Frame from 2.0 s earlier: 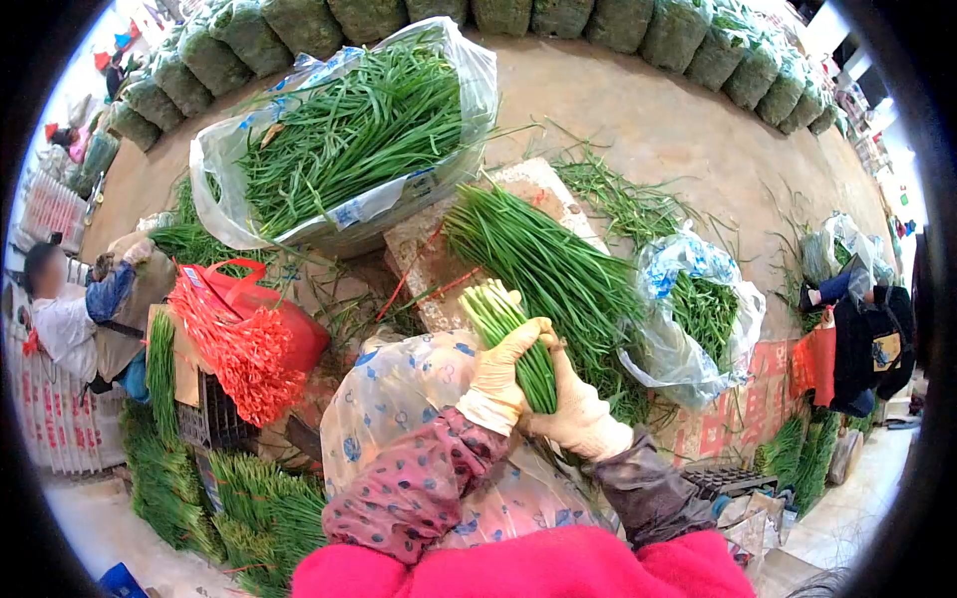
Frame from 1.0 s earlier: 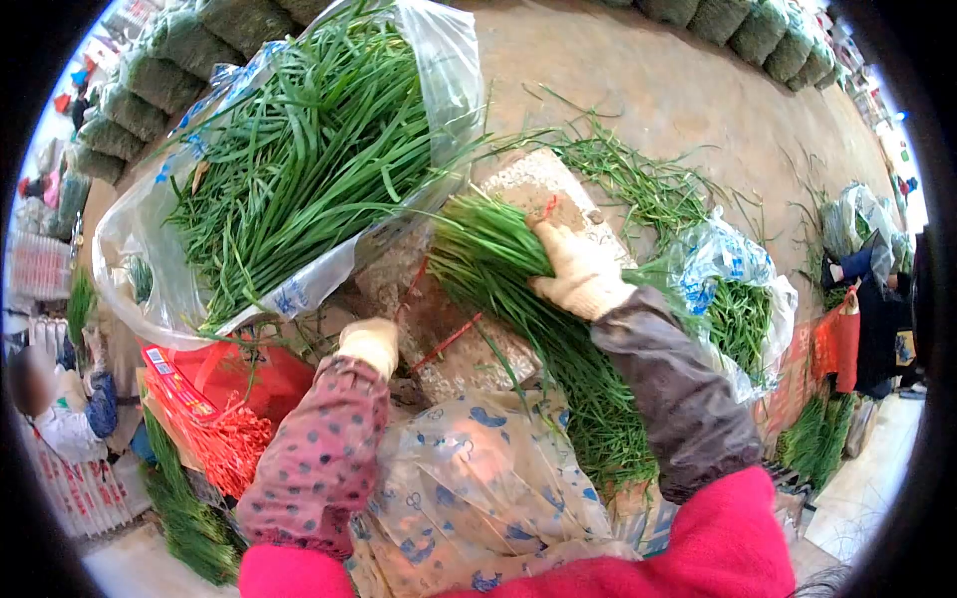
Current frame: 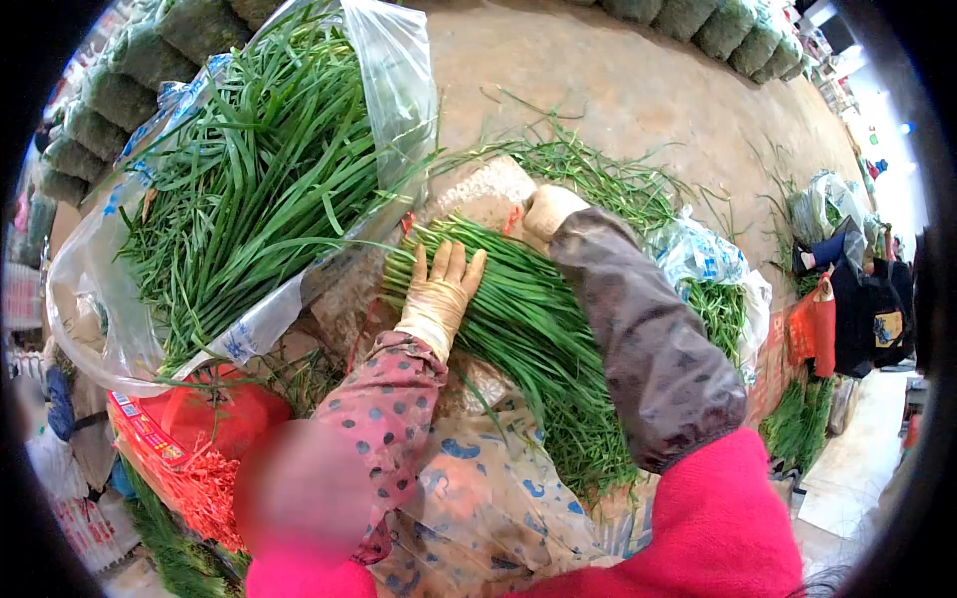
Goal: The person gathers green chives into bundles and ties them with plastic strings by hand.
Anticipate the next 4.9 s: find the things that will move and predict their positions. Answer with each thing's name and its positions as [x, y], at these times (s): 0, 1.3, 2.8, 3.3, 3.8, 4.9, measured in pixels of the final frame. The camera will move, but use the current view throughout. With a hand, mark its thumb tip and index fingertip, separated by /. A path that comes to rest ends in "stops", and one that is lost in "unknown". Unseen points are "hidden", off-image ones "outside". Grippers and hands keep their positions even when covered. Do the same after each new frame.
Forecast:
bundle of green chives: [508, 293] [491, 303] [504, 305] [504, 305] [504, 305] [528, 320]
red plastic string: [513, 220] [500, 226] [430, 361] [442, 367] [419, 339] [458, 277]
left hand: [450, 286]/[479, 250] [461, 273]/[484, 244] [416, 370]/[426, 367] [430, 355]/[438, 345] [400, 343]/[399, 340] [469, 287]/[472, 293]
right hand: [520, 214]/[520, 213] [492, 237]/[499, 226] [491, 240]/[492, 231] [488, 238]/[491, 232] [491, 241]/[491, 234] [485, 278]/[483, 268]

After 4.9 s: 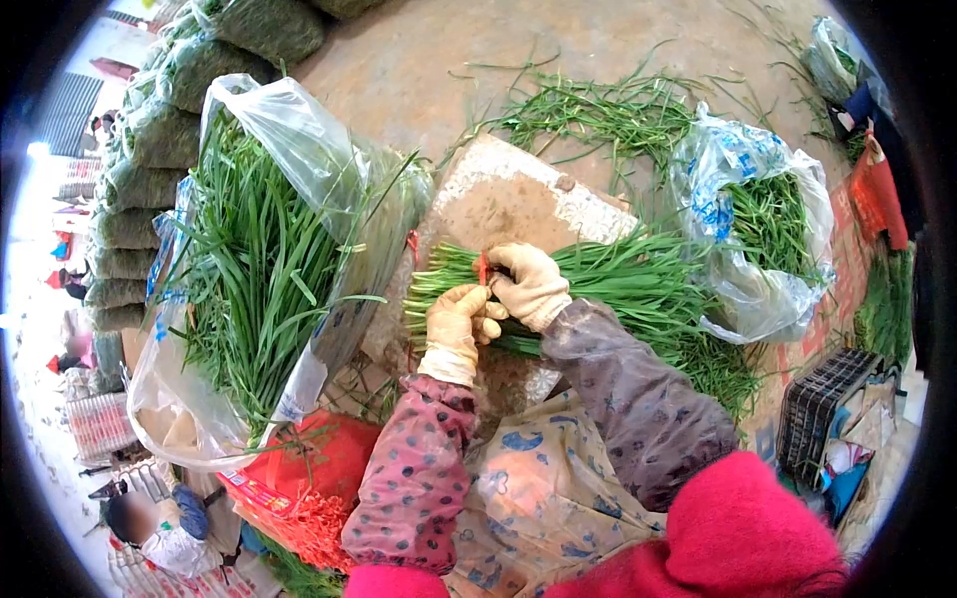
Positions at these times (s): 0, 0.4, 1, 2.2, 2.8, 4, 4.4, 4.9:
bundle of green chives: [561, 293] [555, 293] [561, 299] [548, 310] [549, 295] [562, 200] [586, 222] [582, 242]
red plastic string: [483, 271] [487, 296] [487, 295] [473, 261] [493, 235] [432, 317] [466, 314] [526, 261]
left hand: [482, 285]/[488, 289] [460, 278]/[460, 271] [441, 253]/[440, 249] [491, 310]/[489, 284] [493, 270]/[490, 259] [422, 305]/[422, 284] [453, 297]/[453, 279] [511, 292]/[496, 268]
right hand: [493, 271]/[490, 261] [487, 271]/[490, 274] [485, 275]/[488, 275] [475, 277]/[474, 268] [485, 215]/[486, 216] [487, 214]/[426, 190] [614, 195]/[552, 161] [524, 333]/[503, 309]

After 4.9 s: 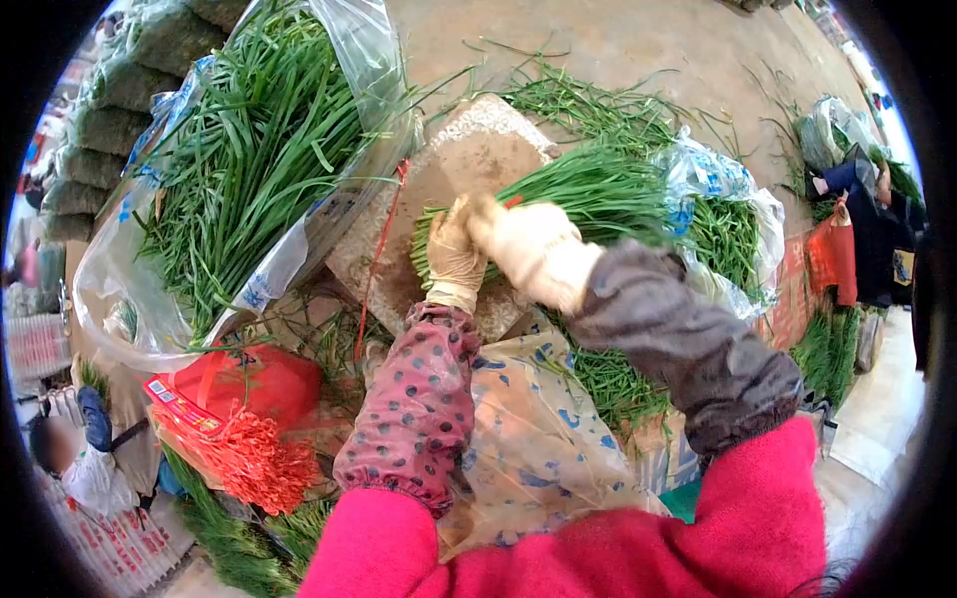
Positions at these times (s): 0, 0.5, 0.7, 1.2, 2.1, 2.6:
bundle of green chives: [561, 202] [550, 204] [539, 202] [560, 200] [547, 220] [547, 220]
red plastic string: [511, 202] [485, 221] [471, 212] [489, 240] [517, 282] hidden
left hand: [492, 226]/[482, 203] [498, 284]/[464, 206] [481, 241]/[462, 202] [490, 233]/[469, 200] [555, 292]/[555, 283] [513, 271]/[515, 279]
right hand: [506, 255]/[490, 231] [471, 188]/[463, 193] [469, 240]/[471, 243] [490, 256]/[484, 254] [436, 222]/[442, 213] [457, 195]/[465, 193]

